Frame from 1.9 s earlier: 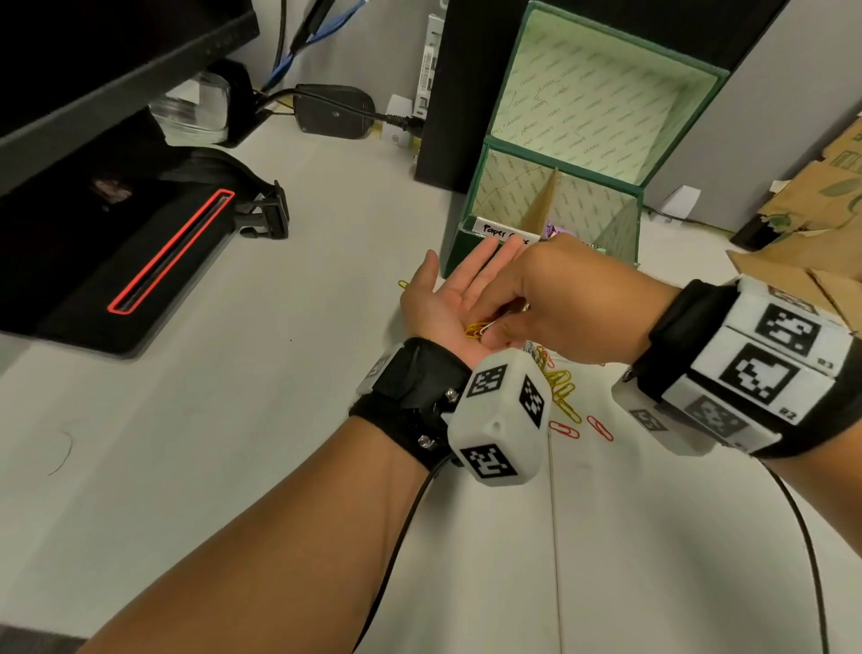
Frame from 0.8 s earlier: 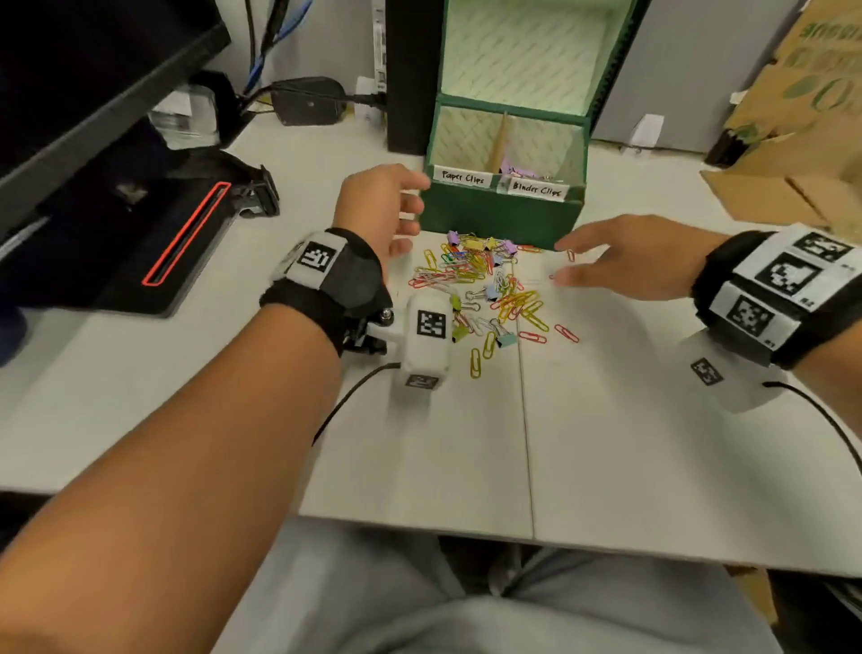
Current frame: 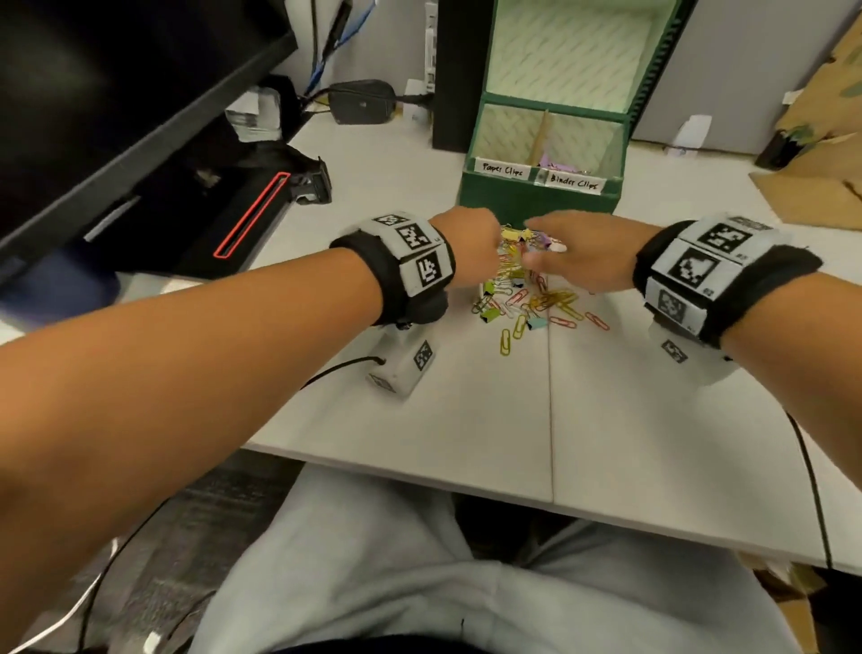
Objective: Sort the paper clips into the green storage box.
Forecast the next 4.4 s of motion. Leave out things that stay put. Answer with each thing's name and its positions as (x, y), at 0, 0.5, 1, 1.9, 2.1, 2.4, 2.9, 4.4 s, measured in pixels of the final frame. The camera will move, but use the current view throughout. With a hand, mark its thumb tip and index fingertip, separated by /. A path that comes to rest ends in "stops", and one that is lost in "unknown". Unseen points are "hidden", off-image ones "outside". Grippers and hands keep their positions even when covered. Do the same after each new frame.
bunch of mixed colorful clips: (519, 281) (514, 283) (521, 284) (536, 269) (537, 259) (537, 244) (562, 170) (498, 223)
mint binder clip: (536, 321) (536, 321) (536, 321) hidden hidden hidden hidden (492, 243)
left hand: (481, 252)/(485, 256) (483, 246)/(482, 245) (483, 244)/(518, 238) (526, 293)/(530, 267) (522, 273)/(532, 256) (506, 232)/(522, 227) (522, 165)/(563, 207) (504, 206)/(537, 195)
right hand: (519, 254)/(526, 223) (526, 254)/(527, 235) (577, 257)/(546, 260) (525, 318)/(526, 262) (515, 299)/(523, 267) (513, 274)/(531, 268) (540, 204)/(538, 189) (511, 191)/(508, 181)

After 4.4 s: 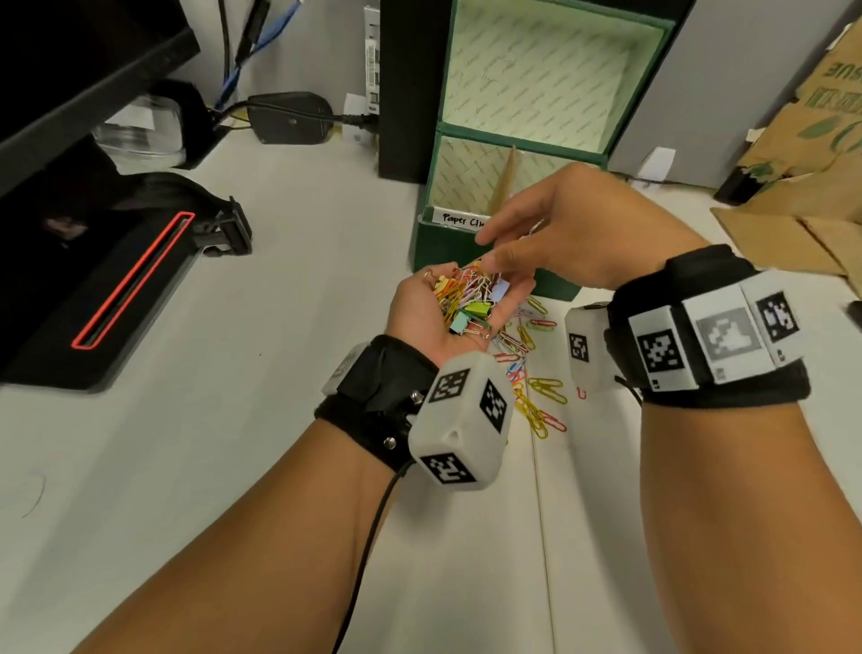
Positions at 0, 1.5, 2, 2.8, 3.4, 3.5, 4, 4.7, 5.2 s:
bunch of mixed colorful clips: (466, 295) (462, 298) (461, 294) (438, 286) (449, 290) stops
pale blue binder clip: (500, 290) (493, 292) (487, 288) (469, 270) (526, 200) (556, 182) hidden hidden hidden
lime green binder clip: (477, 309) (474, 312) (467, 308) (450, 295) (458, 305) (459, 305) (456, 302) (468, 254) hidden
mint binder clip: (459, 322) (456, 324) (453, 321) (441, 311) (448, 318) stops
left hand: (471, 269)/(514, 267) (490, 264)/(516, 260) (462, 267)/(509, 260) (438, 262)/(496, 237) (450, 261)/(497, 250) (453, 261)/(502, 251) (450, 265)/(502, 250) (445, 265)/(498, 246) (447, 262)/(494, 252)
right hand: (482, 258)/(477, 244) (475, 266)/(467, 255) (539, 184)/(531, 180) (465, 272)/(453, 251) (527, 204)/(532, 199) (557, 169)/(570, 164) (465, 267)/(468, 260) (482, 227)/(483, 236) (526, 206)/(527, 196)

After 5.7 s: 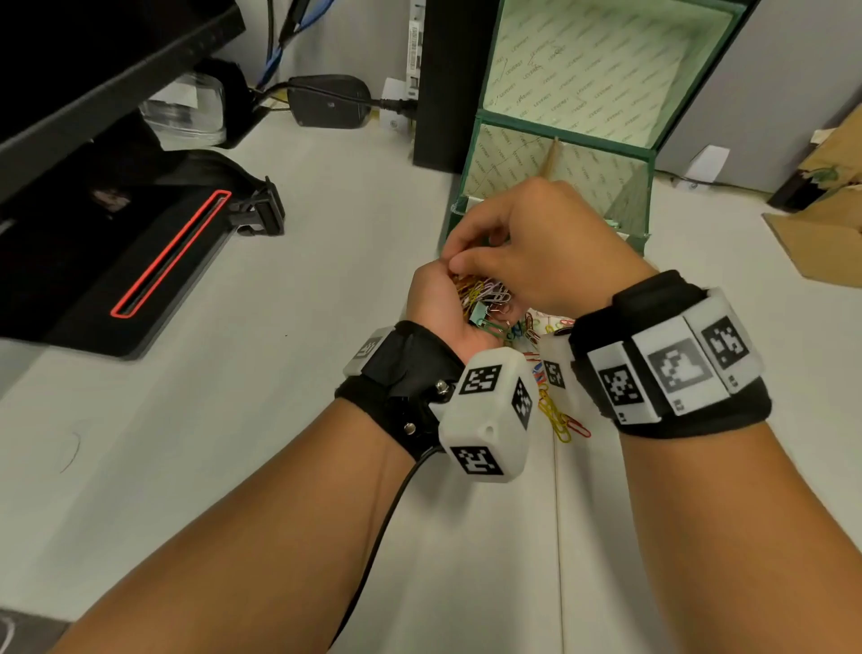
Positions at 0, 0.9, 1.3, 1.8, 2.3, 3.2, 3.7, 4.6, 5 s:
bunch of mixed colorful clips: (485, 297) (467, 275) (445, 264) (449, 264) (448, 264) (454, 274) (461, 276) (448, 280) (455, 276)
mint binder clip: (478, 313) (465, 302) (448, 293) (514, 193) hidden hidden hidden hidden hidden
lime green binder clip: hidden hidden hidden (452, 289) (452, 287) (529, 188) hidden hidden hidden
purple binder clip: hidden hidden hidden (452, 260) (452, 259) (460, 266) stops
left hand: (467, 262)/(495, 240) (466, 246)/(518, 233) (437, 235)/(482, 211) (445, 235)/(494, 215) (445, 235)/(493, 213) (457, 239)/(504, 220) (461, 245)/(514, 228) (447, 249)/(523, 251) (445, 243)/(498, 224)
right hand: (452, 256)/(440, 256) (513, 234)/(516, 242) (465, 286)/(492, 294) (550, 190)/(551, 205) (523, 221)/(524, 231) (536, 188)/(547, 211) (490, 239)/(484, 235) (453, 275)/(452, 266) (511, 213)/(513, 208)

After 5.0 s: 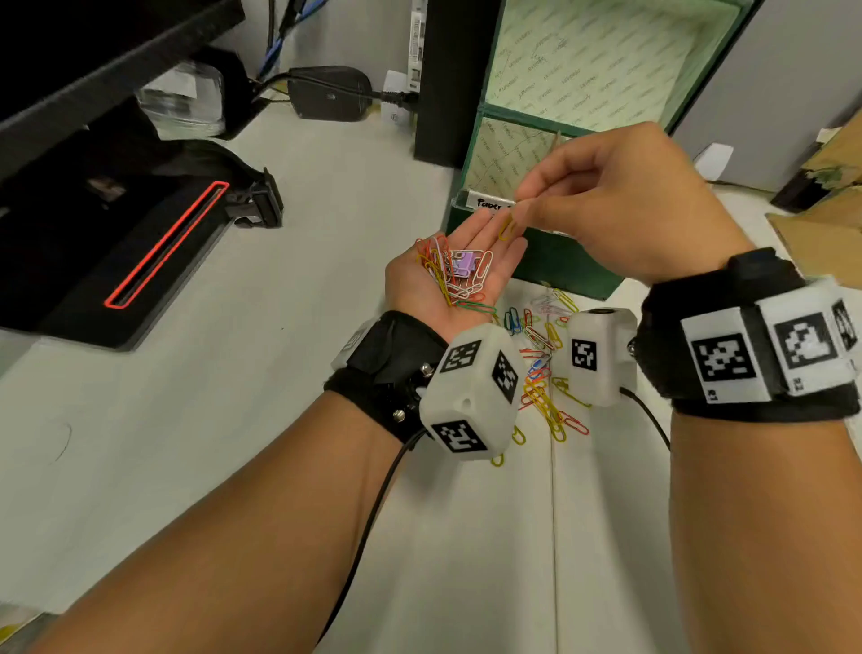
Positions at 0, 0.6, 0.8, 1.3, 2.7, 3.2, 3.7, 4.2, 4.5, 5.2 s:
bunch of mixed colorful clips: (454, 271) (452, 277) (446, 277) (447, 275) (482, 281) (485, 280) (480, 276) (476, 274) (471, 284) (469, 282)
purple binder clip: (462, 263) (462, 260) (462, 259) (462, 256) (512, 192) (517, 188) (639, 121) hidden hidden hidden
left hand: (445, 238)/(499, 219) (445, 248)/(501, 229) (443, 243)/(485, 229) (448, 238)/(505, 213) (494, 222)/(525, 216) (486, 229)/(518, 219) (478, 232)/(528, 219) (460, 236)/(509, 224) (456, 236)/(506, 225) (458, 231)/(513, 214)
right hand: (511, 207)/(513, 203) (444, 265)/(452, 266) (449, 268)/(453, 268) (459, 252)/(466, 243) (518, 187)/(518, 183) (522, 183)/(523, 178) (634, 108)/(636, 107) (495, 273)/(452, 254) (484, 264)/(456, 268) (526, 141)/(527, 133)

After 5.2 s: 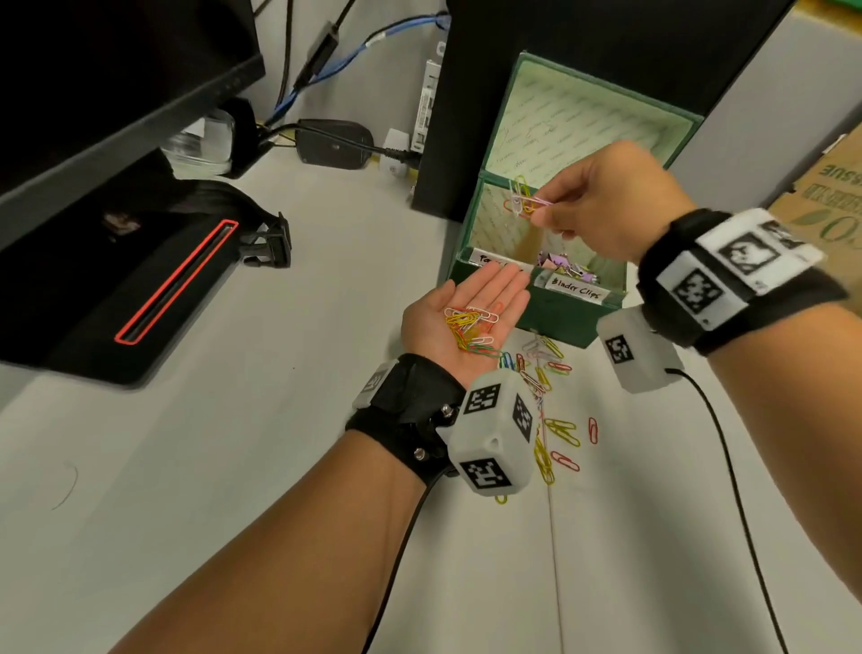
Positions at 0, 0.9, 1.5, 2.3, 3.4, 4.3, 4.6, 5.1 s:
bunch of mixed colorful clips: (471, 329) (468, 331) (470, 327) (456, 328) stops
left hand: (462, 282)/(514, 272) (448, 288)/(492, 275) (445, 278)/(499, 264) (436, 282)/(488, 264) (453, 290)/(488, 280) (441, 281)/(493, 268) (436, 280)/(485, 266) (439, 283)/(485, 269)
right hand: (528, 211)/(527, 204) (466, 319)/(456, 311) (523, 204)/(529, 202) (474, 334)/(462, 329) (466, 314)/(448, 302) (510, 217)/(510, 202) (473, 265)/(461, 261) (490, 295)/(480, 297)

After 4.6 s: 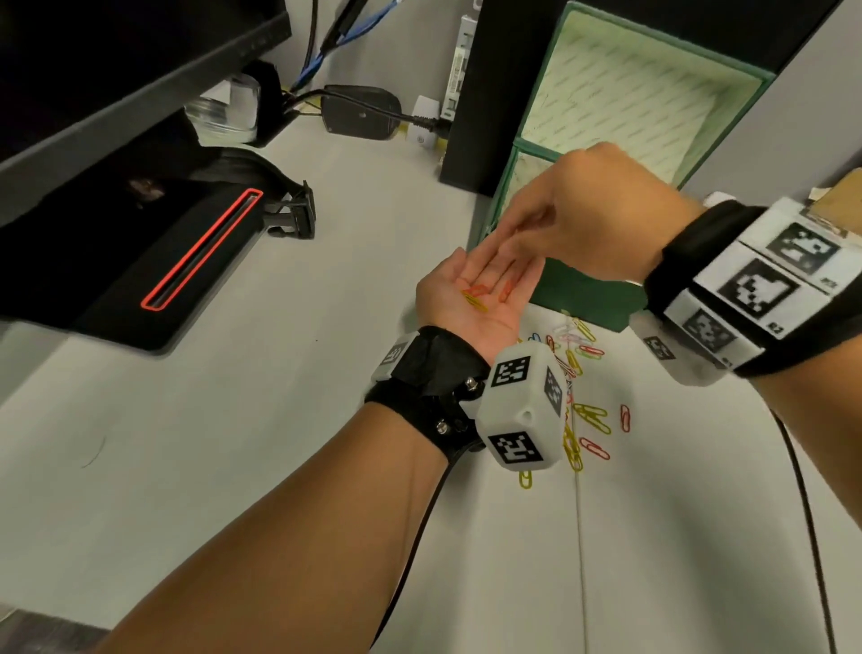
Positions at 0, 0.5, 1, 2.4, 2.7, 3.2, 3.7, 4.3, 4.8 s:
small bunch of colored paper clips: hidden hidden hidden (533, 353) (533, 353) (527, 358) (521, 360) (513, 347) (537, 228)
small bunch of mostly yellow paper clips: hidden hidden hidden (576, 424) (569, 420) (556, 378) (560, 384) (583, 374) (594, 254)
left hand: (465, 254)/(518, 240) (468, 258)/(517, 244) (467, 255)/(504, 243) (494, 364)/(496, 358) (528, 344)/(499, 315) (530, 418)/(542, 350) (516, 366)/(525, 350) (525, 357)/(523, 349) (545, 233)/(551, 225)
right hand: (505, 238)/(493, 233) (522, 271)/(510, 273) (479, 293)/(465, 301) (649, 469)/(712, 480) (569, 437)/(599, 417) (539, 401)/(550, 348) (561, 382)/(566, 377) (574, 371)/(578, 365) (591, 246)/(603, 233)

